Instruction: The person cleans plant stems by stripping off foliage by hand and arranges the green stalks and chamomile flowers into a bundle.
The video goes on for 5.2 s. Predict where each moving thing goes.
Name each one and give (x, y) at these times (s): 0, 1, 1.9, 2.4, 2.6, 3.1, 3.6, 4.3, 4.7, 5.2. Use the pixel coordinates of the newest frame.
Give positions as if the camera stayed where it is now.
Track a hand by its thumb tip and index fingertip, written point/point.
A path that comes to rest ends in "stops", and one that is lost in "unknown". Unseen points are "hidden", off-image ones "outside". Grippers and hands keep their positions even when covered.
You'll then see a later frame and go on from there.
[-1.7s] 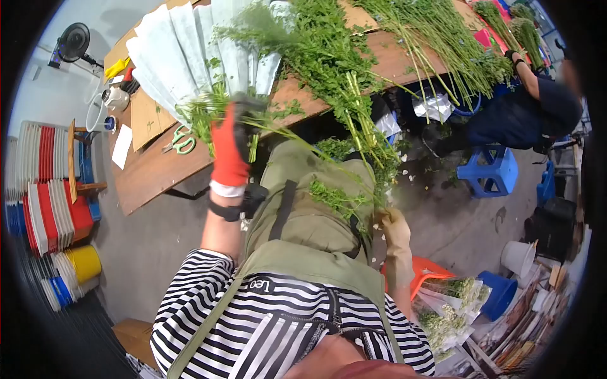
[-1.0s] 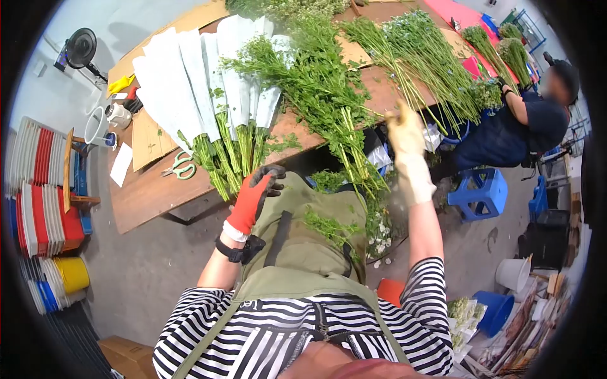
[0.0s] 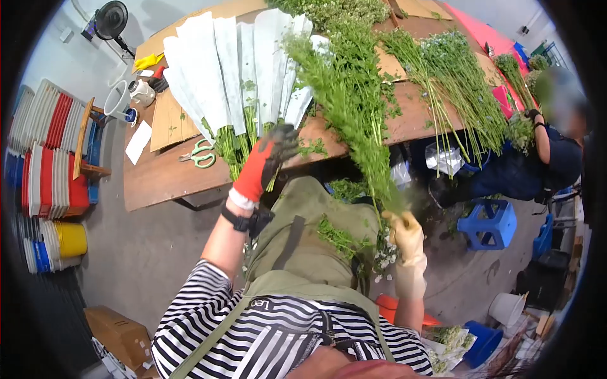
chamomile stem: (351, 128) (318, 193) (318, 175) (355, 222) (362, 230) (324, 170) (305, 166) (309, 173) (309, 147) (267, 138)
left hand: (277, 133)/(290, 127) (302, 148)/(318, 156) (280, 129)/(285, 129) (363, 226)/(370, 205) (366, 233)/(377, 213) (319, 162)/(319, 149) (285, 135)/(295, 151) (267, 107)/(282, 119) (306, 115)/(318, 132) (234, 77)/(252, 89)
right hand: (393, 217)/(389, 218) (361, 211)/(365, 205) (387, 236)/(390, 237) (363, 227)/(362, 222) (365, 231)/(366, 219) (372, 237)/(368, 235) (371, 234)/(378, 238) (368, 244)/(360, 251) (353, 232)/(345, 229) (380, 202)/(391, 188)

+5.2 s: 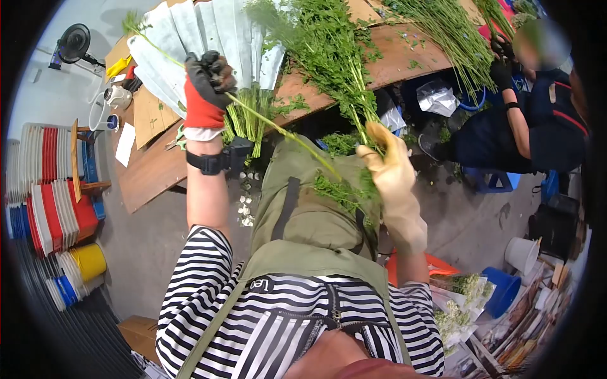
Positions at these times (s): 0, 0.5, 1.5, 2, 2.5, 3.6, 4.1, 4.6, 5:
chamomile stem: (237, 102) (253, 99) (390, 41) (390, 41) hidden hidden hidden hidden hidden
chamomile stem: hidden hidden hidden (316, 51) (315, 68) (328, 112) (327, 117) (299, 109) (316, 122)
chamomile stem: hidden hidden hidden hidden (260, 42) (288, 76) stops
left hand: (190, 52)/(210, 58) (224, 56)/(242, 65) (266, 142)/(280, 144) (264, 151)/(278, 152) (264, 64)/(296, 69) (328, 96)/(337, 76) (318, 103)/(325, 96) (220, 62)/(242, 62) (301, 95)/(320, 106)
right hand: (368, 146)/(377, 129) (337, 180)/(333, 179) (369, 103)/(377, 95) (353, 88)/(355, 89) (374, 136)/(371, 131) (380, 200)/(381, 190) (336, 149)/(338, 149) (394, 205)/(395, 203) (358, 161)/(346, 164)

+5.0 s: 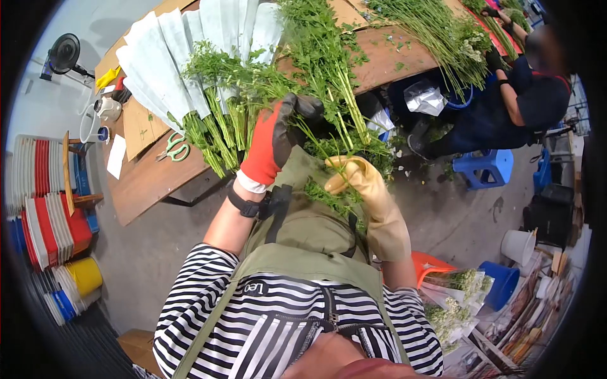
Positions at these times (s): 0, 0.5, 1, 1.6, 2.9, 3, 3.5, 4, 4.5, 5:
chamomile stem: (303, 128) (278, 142) (294, 134) (324, 139) (381, 112) (397, 84) (384, 53) stops
chamomile stem: (270, 85) (270, 85) (270, 85) (270, 85) (270, 85) (270, 85) (270, 85) (239, 85) (204, 50) (254, 87)
left hand: (288, 101)/(308, 112) (209, 82)/(223, 89) (254, 103)/(274, 121) (320, 128)/(334, 124) (248, 92)/(260, 85) (262, 107)/(273, 101) (264, 145)/(275, 144) (258, 165)/(268, 162) (248, 136)/(264, 132) (174, 53)/(217, 34)
right hand: (347, 165)/(336, 168) (373, 184)/(378, 187) (337, 155)/(337, 160) (356, 175)/(353, 160) (409, 185)/(401, 188) (411, 164)/(403, 169) (356, 103)/(366, 94) (290, 111)/(294, 95) (294, 76)/(296, 84) (345, 156)/(339, 155)

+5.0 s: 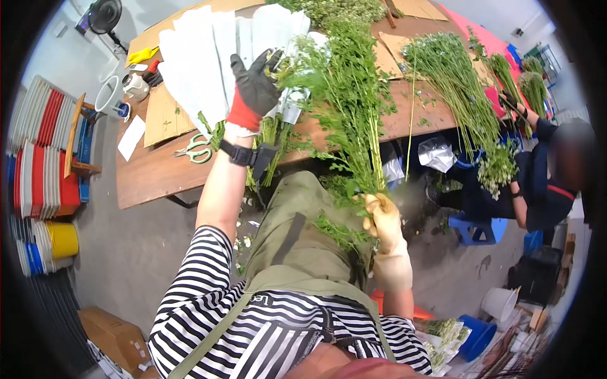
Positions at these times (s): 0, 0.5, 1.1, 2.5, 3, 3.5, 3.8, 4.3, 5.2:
chamomile stem: (334, 128) (349, 155) (343, 164) (362, 176) (355, 171) (360, 183) (364, 191) (344, 174) (369, 213)
left hand: (233, 58)/(276, 53) (330, 138)/(342, 115) (321, 114)/(334, 118) (340, 147)/(356, 158) (344, 154)/(356, 168) (350, 171)/(361, 181) (361, 175)/(369, 187) (304, 146)/(314, 171) (344, 206)/(355, 181)
right hand: (368, 199)/(362, 197) (358, 225)/(363, 210) (363, 214)/(367, 206) (364, 213)/(357, 199) (383, 191)/(375, 187) (372, 201)/(363, 201) (364, 199)/(351, 201) (412, 227)/(414, 232) (367, 223)/(367, 217)

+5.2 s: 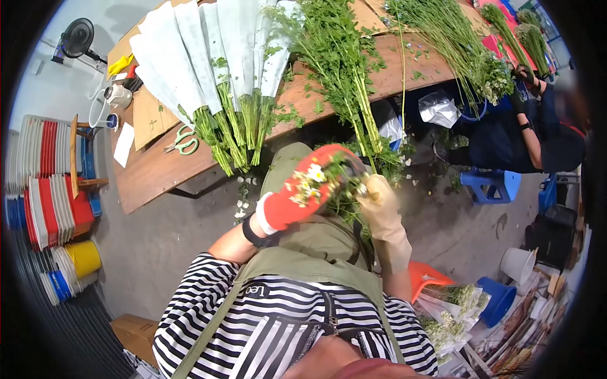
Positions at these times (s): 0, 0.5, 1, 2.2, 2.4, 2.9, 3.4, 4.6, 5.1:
chamomile stem: (341, 185) (225, 88) (412, 58) (398, 62) stops
bushy branching chamomile stem: hidden hidden (348, 70) (338, 76) (340, 73) (338, 39) (265, 87) (321, 114) (291, 120)
left hand: (321, 178)/(331, 148) (198, 95)/(216, 79) (253, 128)/(271, 122) (288, 157)/(301, 154) (290, 157)/(303, 154) (289, 157)/(302, 153) (281, 115)/(286, 114) (301, 118)/(305, 98) (289, 110)/(272, 81)
right hand: (360, 192)/(358, 184) (399, 200)/(396, 198) (420, 112)/(432, 107) (364, 129)/(367, 124) (360, 118)/(360, 124) (369, 118)/(363, 121) (371, 200)/(364, 206) (362, 183)/(387, 137) (343, 200)/(344, 193)

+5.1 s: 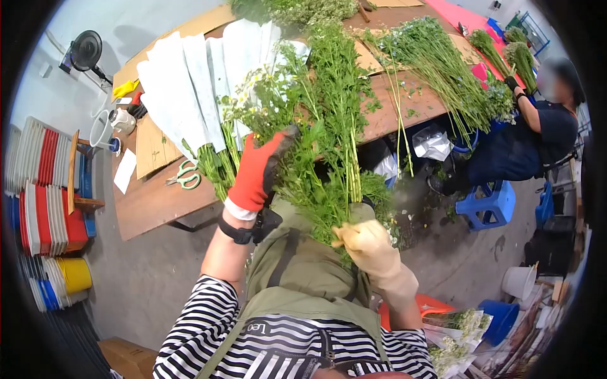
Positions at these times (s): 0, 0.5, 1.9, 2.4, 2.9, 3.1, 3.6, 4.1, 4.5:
bushy branching chamomile stem: (299, 166) (315, 171) (297, 168) (312, 171) (311, 178) (298, 180) (313, 186) (319, 187) (275, 177)
left hand: (294, 154)/(278, 125) (302, 172)/(317, 153) (271, 157)/(273, 138) (299, 171)/(308, 151) (301, 177)/(309, 160) (290, 171)/(298, 152) (299, 182)/(307, 165) (303, 185)/(318, 170) (255, 146)/(273, 137)
right hand: (344, 238)/(345, 232) (338, 184)/(347, 138) (338, 226)/(341, 212) (335, 229)/(335, 213) (334, 229)/(329, 212) (348, 251)/(348, 247) (332, 215)/(328, 205) (342, 205)/(339, 190) (342, 233)/(345, 239)

